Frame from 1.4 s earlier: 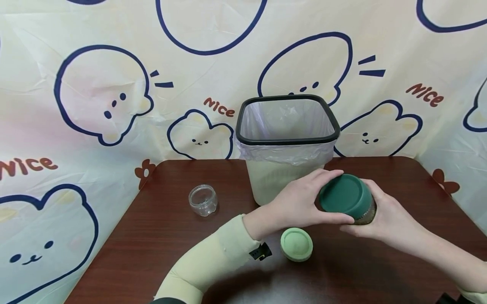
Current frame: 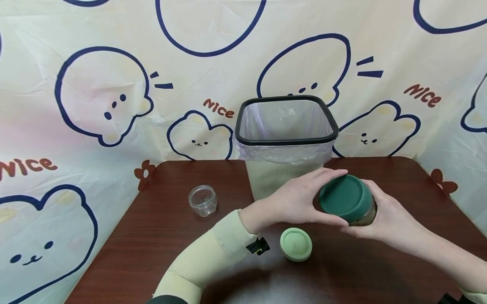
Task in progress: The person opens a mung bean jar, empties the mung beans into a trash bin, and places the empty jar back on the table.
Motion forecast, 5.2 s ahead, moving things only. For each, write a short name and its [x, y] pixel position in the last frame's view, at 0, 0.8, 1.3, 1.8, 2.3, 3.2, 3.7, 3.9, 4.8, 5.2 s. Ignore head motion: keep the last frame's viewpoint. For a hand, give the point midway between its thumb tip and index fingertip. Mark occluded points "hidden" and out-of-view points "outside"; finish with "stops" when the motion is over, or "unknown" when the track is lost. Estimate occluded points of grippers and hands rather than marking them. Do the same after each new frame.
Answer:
dark green jar lid: [345, 198] [343, 199] [343, 197] [344, 197] [343, 198] [333, 187] [291, 197] [274, 202] [238, 227] [235, 231]
left hand: [342, 197] [338, 200] [340, 198] [338, 196] [342, 199] [331, 185] [290, 195] [273, 200] [239, 225] [234, 231]

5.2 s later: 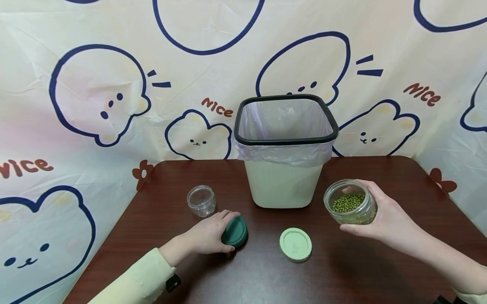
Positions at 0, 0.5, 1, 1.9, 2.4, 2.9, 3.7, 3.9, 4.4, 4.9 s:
clear jar of mung beans: [350, 203] [350, 203] [351, 202] [355, 198] [355, 198] [356, 197] [366, 184] [372, 174] [388, 134] [370, 95]
left hand: [233, 231] [231, 234] [233, 226] [244, 123] [260, 122] [261, 122] unknown
right hand: [339, 204] [338, 204] [339, 203] [343, 199] [343, 198] [345, 197] [357, 186] [363, 173] [377, 133] [359, 98]

